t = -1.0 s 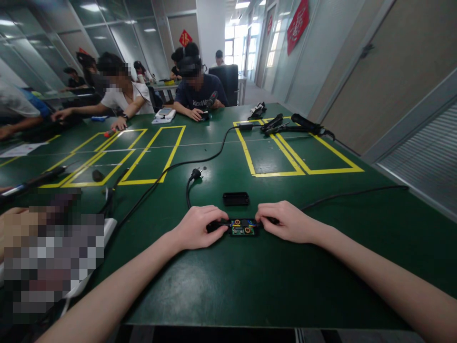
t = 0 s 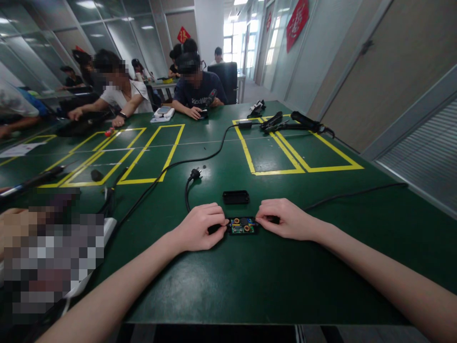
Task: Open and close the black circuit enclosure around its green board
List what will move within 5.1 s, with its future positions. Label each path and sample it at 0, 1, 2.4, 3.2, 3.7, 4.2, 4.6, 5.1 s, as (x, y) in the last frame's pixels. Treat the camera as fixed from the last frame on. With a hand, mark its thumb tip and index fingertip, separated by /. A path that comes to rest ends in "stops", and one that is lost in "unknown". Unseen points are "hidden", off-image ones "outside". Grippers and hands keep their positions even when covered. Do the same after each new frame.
black enclosure cover: (236, 197) (238, 208) (243, 216) (244, 222) (243, 221) (246, 225) (239, 221) (240, 220)
left hand: (225, 225)/(223, 234) (239, 239)/(236, 213) (239, 237)/(225, 224) (237, 234)/(234, 221) (234, 234)/(240, 218) (240, 236)/(238, 221) (244, 233)/(233, 223) (242, 232)/(230, 221)
right hand: (257, 220)/(261, 228) (252, 216)/(246, 214) (251, 218)/(246, 216) (260, 228)/(254, 223) (255, 231)/(249, 221) (249, 235)/(242, 225) (254, 223)/(238, 216) (253, 232)/(237, 212)

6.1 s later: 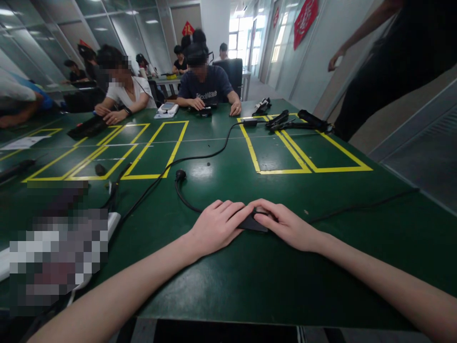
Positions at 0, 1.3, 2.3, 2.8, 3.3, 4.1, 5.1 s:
green circuit board with power cord: hidden hidden hidden (342, 160) (342, 164) (261, 212) (254, 222)
black enclosure cover: (253, 222) (328, 154) (336, 161) (331, 165) (329, 165) hidden (244, 206)
black enclosure base: (253, 228) (327, 158) (335, 166) (333, 170) (332, 170) (244, 259) (240, 243)
left hand: (246, 228)/(255, 206) (241, 227)/(248, 213) (238, 226)/(242, 219) (238, 225)/(243, 220) (238, 226)/(243, 220) (243, 237)/(247, 210) (232, 235)/(241, 219)
right hand: (252, 215)/(244, 215) (323, 158)/(333, 157) (333, 161)/(344, 154) (336, 160)/(355, 153) (331, 166)/(335, 163) (264, 219)/(251, 209) (258, 227)/(247, 220)

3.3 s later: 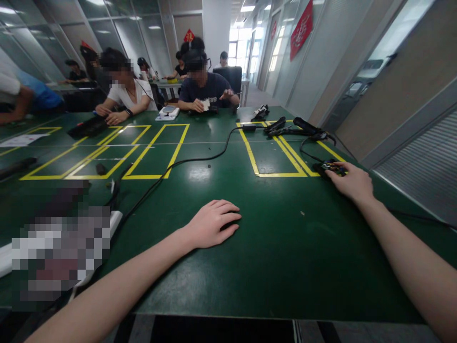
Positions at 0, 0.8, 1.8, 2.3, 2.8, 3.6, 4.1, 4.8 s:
green circuit board with power cord: (335, 169) (260, 212) (253, 222) (252, 216) (248, 216) (242, 216) (242, 212) (243, 208)
black enclosure cover: (323, 170) hidden (244, 206) (244, 202) (242, 201) (241, 197) stops
black enclosure base: (326, 174) (243, 257) (241, 241) (243, 244) (249, 230) stops
left hand: (238, 225)/(242, 220) (243, 236)/(246, 210) (232, 234)/(240, 219) (246, 252)/(244, 208) (234, 214)/(239, 210) (227, 213)/(231, 213) (235, 223)/(235, 200) (226, 207)/(229, 206)
right hand: (325, 171)/(329, 168) (263, 219)/(250, 209) (257, 227)/(247, 220) (255, 222)/(244, 213) (251, 230)/(239, 210) (250, 226)/(237, 206) (250, 223)/(237, 203) (259, 208)/(255, 208)

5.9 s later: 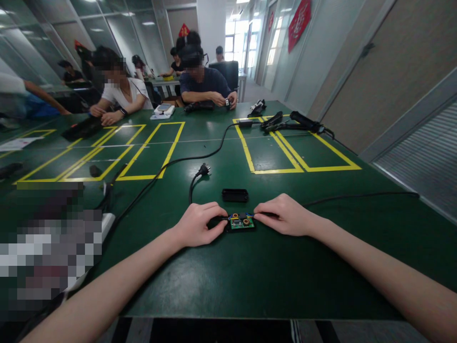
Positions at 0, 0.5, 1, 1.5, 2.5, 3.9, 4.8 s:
black enclosure cover: (235, 195) (235, 195) (235, 195) (235, 195) (236, 200) (240, 214) (241, 215)
left hand: (224, 222)/(226, 221) (223, 223)/(225, 222) (226, 220)/(227, 225) (226, 220)/(224, 225) (224, 213)/(231, 207) (218, 222)/(228, 214) (226, 224)/(230, 218)
right hand: (253, 216)/(256, 222) (252, 216)/(261, 226) (252, 215)/(258, 222) (251, 214)/(258, 217) (250, 207)/(240, 199) (249, 212)/(250, 214) (253, 208)/(255, 213)

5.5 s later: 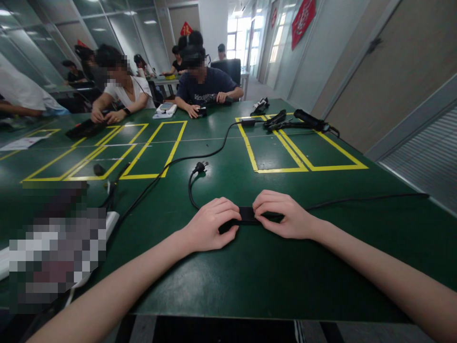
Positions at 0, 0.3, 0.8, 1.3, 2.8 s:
left hand: (235, 226)/(242, 225) (238, 226)/(249, 226) (235, 222)/(243, 222) (237, 225)/(246, 223) (244, 226)/(236, 213)
right hand: (256, 217)/(256, 224) (254, 223)/(252, 230) (256, 223)/(253, 232) (252, 218)/(251, 226) (248, 224)/(246, 215)

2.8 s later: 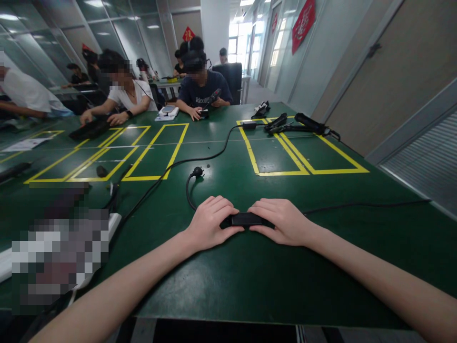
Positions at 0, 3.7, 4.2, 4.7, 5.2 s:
green circuit board with power cord: hidden hidden hidden (330, 171) (274, 193)
black enclosure cover: (247, 219) (347, 168) (331, 172) (316, 176) (251, 195)
black enclosure base: (247, 225) (345, 173) (332, 177) (318, 180) (248, 202)
left hand: (246, 229)/(237, 215) (233, 222)/(237, 215) (234, 223)/(238, 215) (234, 223)/(237, 215) (233, 222)/(236, 201)
right hand: (249, 227)/(247, 218) (332, 171)/(346, 175) unknown

